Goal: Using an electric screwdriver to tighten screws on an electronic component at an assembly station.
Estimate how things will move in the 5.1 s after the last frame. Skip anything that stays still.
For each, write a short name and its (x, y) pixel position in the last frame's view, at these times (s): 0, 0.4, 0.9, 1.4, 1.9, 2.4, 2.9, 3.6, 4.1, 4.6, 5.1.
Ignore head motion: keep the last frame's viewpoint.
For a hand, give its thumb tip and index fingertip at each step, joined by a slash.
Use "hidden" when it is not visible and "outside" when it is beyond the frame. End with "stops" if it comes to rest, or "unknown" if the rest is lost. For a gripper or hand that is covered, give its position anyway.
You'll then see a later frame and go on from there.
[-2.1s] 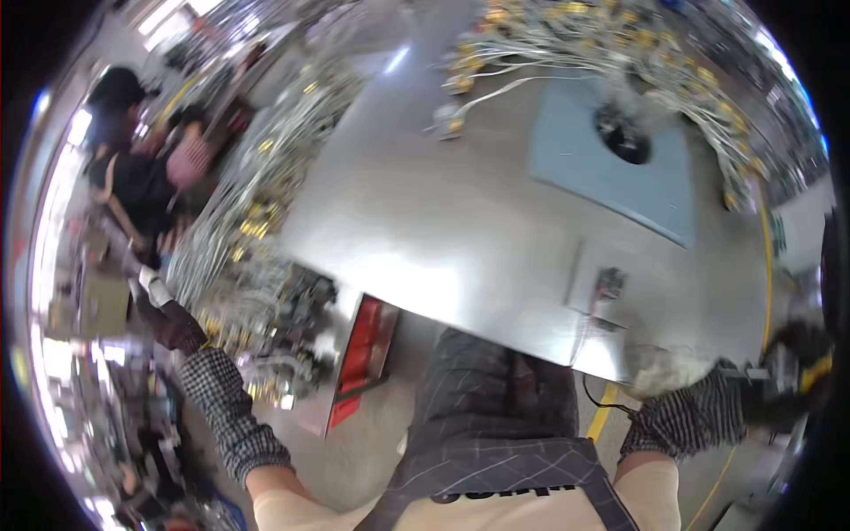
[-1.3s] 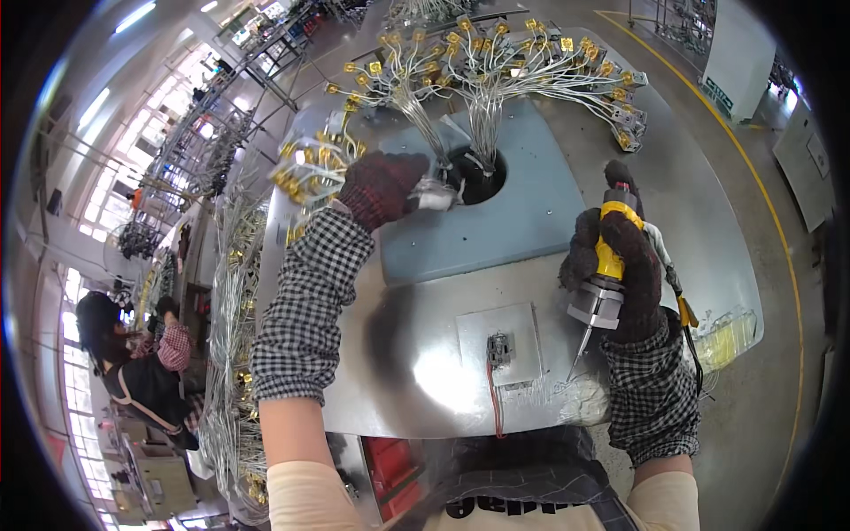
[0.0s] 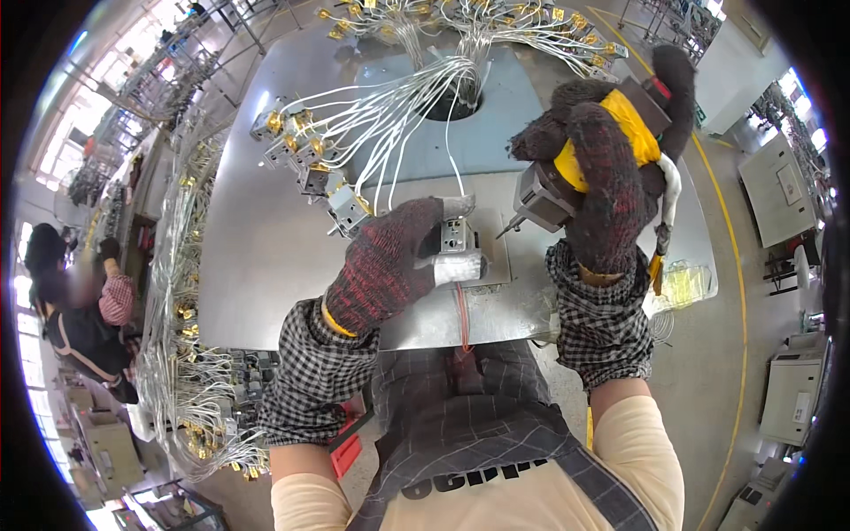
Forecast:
yellow-taped electric screwdriver: (595, 149) (587, 165) (578, 167) (572, 161) (590, 168) (601, 177) (580, 182) (599, 172) (585, 175) (575, 173) (609, 160)
metal thermostat with white lead: (456, 235) (473, 235) (470, 238) (473, 241) hidden hidden hidden hidden hidden hidden hidden
metal thermostat with white lead: hidden hidden (396, 212) (419, 231) (459, 228) (471, 231) (524, 245) stops
metal thermostat with white lead: hidden hidden hidden hidden hidden hidden (429, 211) (459, 233) (514, 244) stops
left hand: (473, 270)/(456, 204) (484, 266)/(465, 207) (388, 247)/(411, 221) (449, 268)/(442, 210) (475, 254)/(453, 206) (483, 263)/(465, 209) (429, 263)/(437, 220) (472, 259)/(460, 211) (462, 268)/(452, 200) (416, 245)/(425, 227) (475, 289)/(488, 211)
right hand: (625, 138)/(622, 61) (576, 145)/(622, 74) (566, 154)/(624, 84) (586, 140)/(653, 67) (613, 156)/(647, 84) (610, 168)/(563, 128) (587, 178)/(592, 99) (639, 179)/(634, 112) (554, 188)/(525, 130) (594, 170)/(585, 80) (614, 139)/(690, 87)

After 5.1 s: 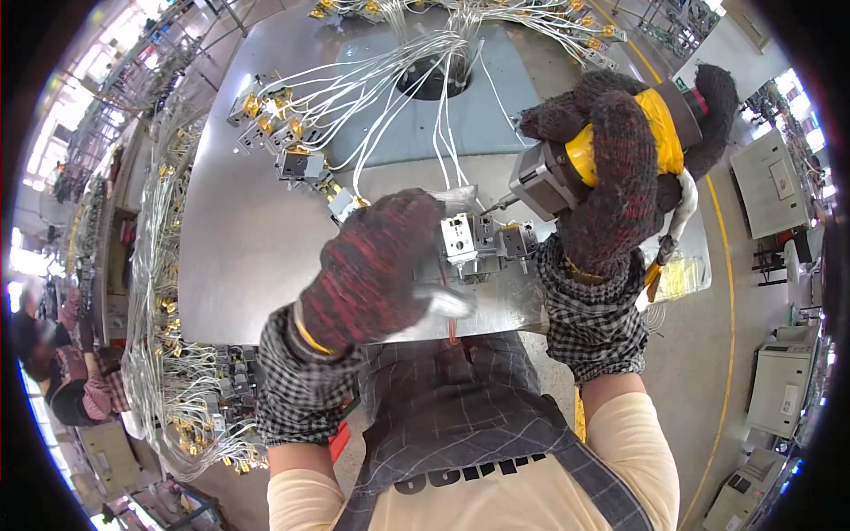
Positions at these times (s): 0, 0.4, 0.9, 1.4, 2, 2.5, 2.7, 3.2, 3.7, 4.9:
yellow-taped electric screwdriver: (611, 149) (635, 148) (581, 158) (581, 152) (566, 153) (568, 152) (568, 134) (736, 264) (704, 330) (664, 308)
metal thermostat with white lead: (458, 238) (469, 212) (460, 221) (456, 224) (456, 224) (452, 220) (455, 222) (448, 223) (436, 215) (426, 216)
metal thermostat with white lead: (345, 204) (345, 204) (345, 204) (372, 212) (407, 245) hidden hidden hidden hidden hidden
left hand: (460, 280)/(474, 199) (481, 255)/(456, 186) (481, 263)/(456, 201) (394, 226)/(384, 178) (427, 275)/(418, 208) (453, 259)/(433, 195) (473, 258)/(449, 207) (455, 250)/(448, 199) (445, 235)/(432, 184) (437, 240)/(424, 181)
right hand: (620, 127)/(701, 78) (665, 141)/(681, 86) (551, 139)/(540, 100) (524, 165)/(516, 135) (497, 167)/(488, 140) (491, 156)/(494, 110) (579, 159)/(618, 48) (777, 299)/(801, 217) (723, 329)/(722, 313) (623, 323)/(627, 315)

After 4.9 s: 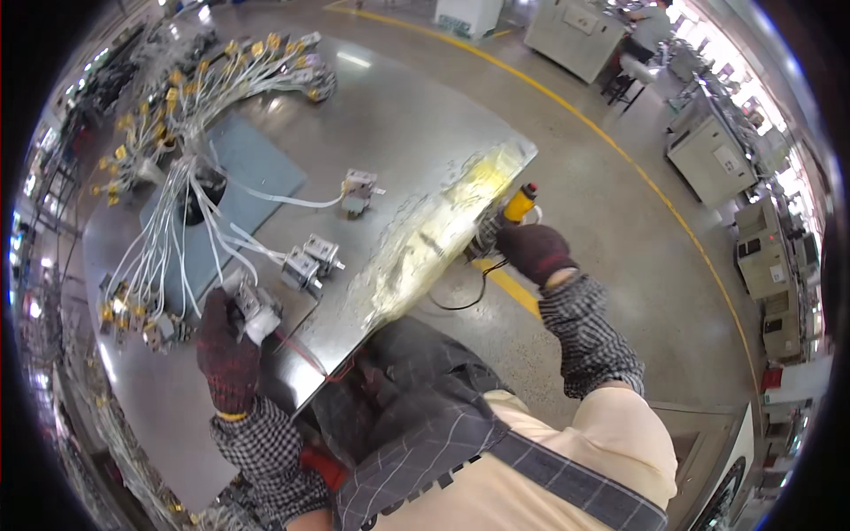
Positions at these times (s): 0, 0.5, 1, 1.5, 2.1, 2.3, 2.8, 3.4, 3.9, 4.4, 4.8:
small gray-handled manual screwdriver: hidden hidden (496, 229) (430, 243) (333, 259) (306, 242) (202, 153) (187, 150) (176, 155) (166, 160) (162, 162)
metal thermostat with white lead: (251, 304) (261, 303) (231, 295) (198, 292) (233, 318) (244, 307) (122, 179) (136, 149) (127, 136) (92, 157) (77, 171)
left hand: (269, 315)/(236, 281) (278, 315)/(249, 283) (238, 311)/(218, 272) (145, 246)/(185, 268) (227, 270)/(251, 280) (219, 265)/(243, 245) (75, 197)/(123, 150) (102, 152)/(144, 134) (92, 154)/(135, 120) (75, 189)/(106, 140) (75, 204)/(86, 174)
right hand: (504, 246)/(505, 237) (495, 242)/(498, 235) (526, 232)/(509, 216) (430, 191)/(398, 188) (330, 250)/(299, 251) (297, 203)/(265, 188) (203, 182)/(198, 127) (220, 177)/(209, 140) (187, 181)/(195, 133) (178, 198)/(177, 151) (176, 206)/(178, 154)

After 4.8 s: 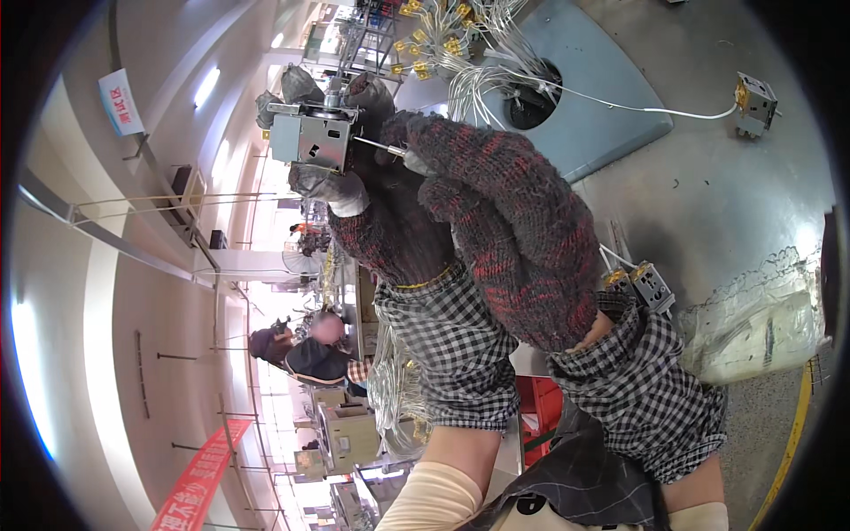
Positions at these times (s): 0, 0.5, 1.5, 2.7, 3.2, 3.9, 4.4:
small gray-handled manual screwdriver: (409, 157) (402, 160) (426, 160) (412, 158) (427, 158) (433, 156) (426, 158)
metal thermostat with white lead: (312, 137) (308, 140) (318, 137) hidden hidden (330, 130) (328, 131)
left hand: (317, 178)/(335, 119) (299, 201)/(324, 124) (311, 194)/(345, 113) unknown
right hand: (442, 210)/(430, 147) (441, 210)/(421, 147) (434, 198)/(429, 134) (422, 201)/(417, 134) (440, 197)/(438, 126) (451, 194)/(445, 133) (448, 193)/(440, 133)

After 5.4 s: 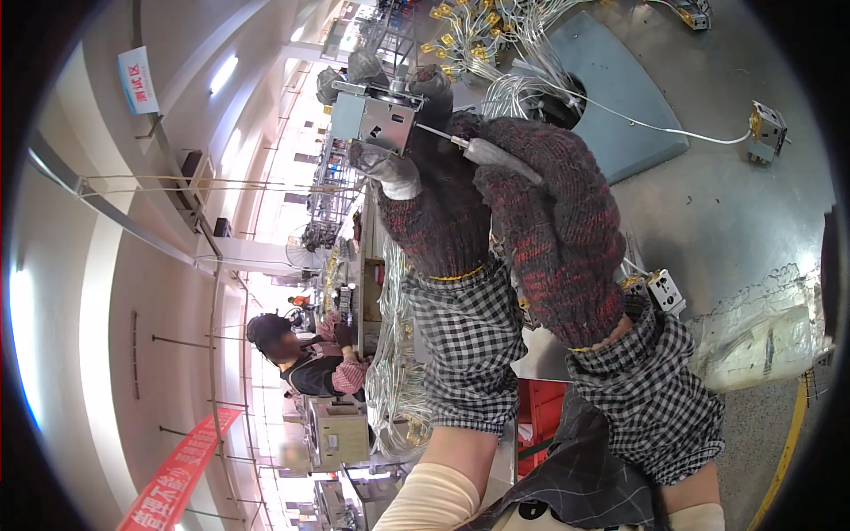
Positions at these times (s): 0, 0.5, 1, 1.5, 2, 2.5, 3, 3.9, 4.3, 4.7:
small gray-handled manual screwdriver: (481, 150) (491, 149) (486, 150) (482, 153) (483, 155) (485, 154) (488, 152) (486, 154) (496, 151) (496, 162)
metal thermostat with white lead: (376, 118) (385, 116) (380, 118) (377, 117) (377, 118) (380, 117) (381, 116) (382, 121) (399, 118) (392, 129)
left hand: (373, 161)/(434, 110) (375, 155)/(423, 101) (366, 156)/(420, 100) (340, 167)/(414, 92) (340, 166)/(414, 94) (356, 155)/(433, 100) (342, 163)/(421, 92) (362, 164)/(418, 98) (373, 160)/(422, 97) (348, 175)/(398, 92)
right hand: (490, 187)/(493, 132) (504, 177)/(501, 129) (499, 186)/(500, 129) (498, 189)/(495, 132) (500, 190)/(497, 135) (501, 191)/(501, 132) (499, 185)/(503, 131) (503, 184)/(505, 128) (503, 185)/(503, 133) (509, 183)/(519, 120)

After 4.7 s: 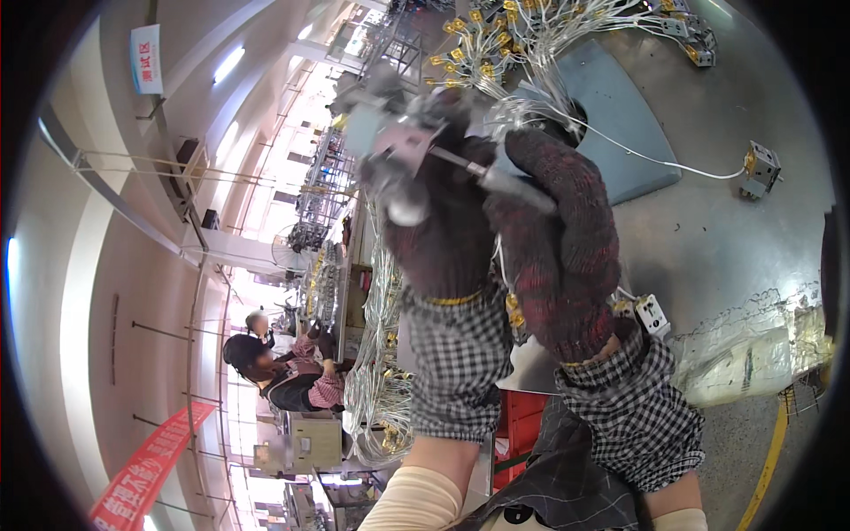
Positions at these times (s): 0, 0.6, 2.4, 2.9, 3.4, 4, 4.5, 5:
small gray-handled manual screwdriver: (495, 179) (483, 175) hidden (492, 172) (487, 171) (494, 170) (489, 172) (507, 163)
metal thermostat with white lead: (392, 137) (371, 126) (374, 127) (379, 126) (381, 126) (389, 124) (387, 127) (404, 119)
left hand: (345, 179)/(401, 100) (358, 164)/(417, 114) (330, 183)/(398, 100) (400, 152)/(444, 119) (377, 166)/(443, 117) (353, 165)/(457, 106) (356, 159)/(447, 112) (374, 160)/(441, 109)
right hand: (506, 201)/(522, 139) (495, 213)/(498, 154) unknown

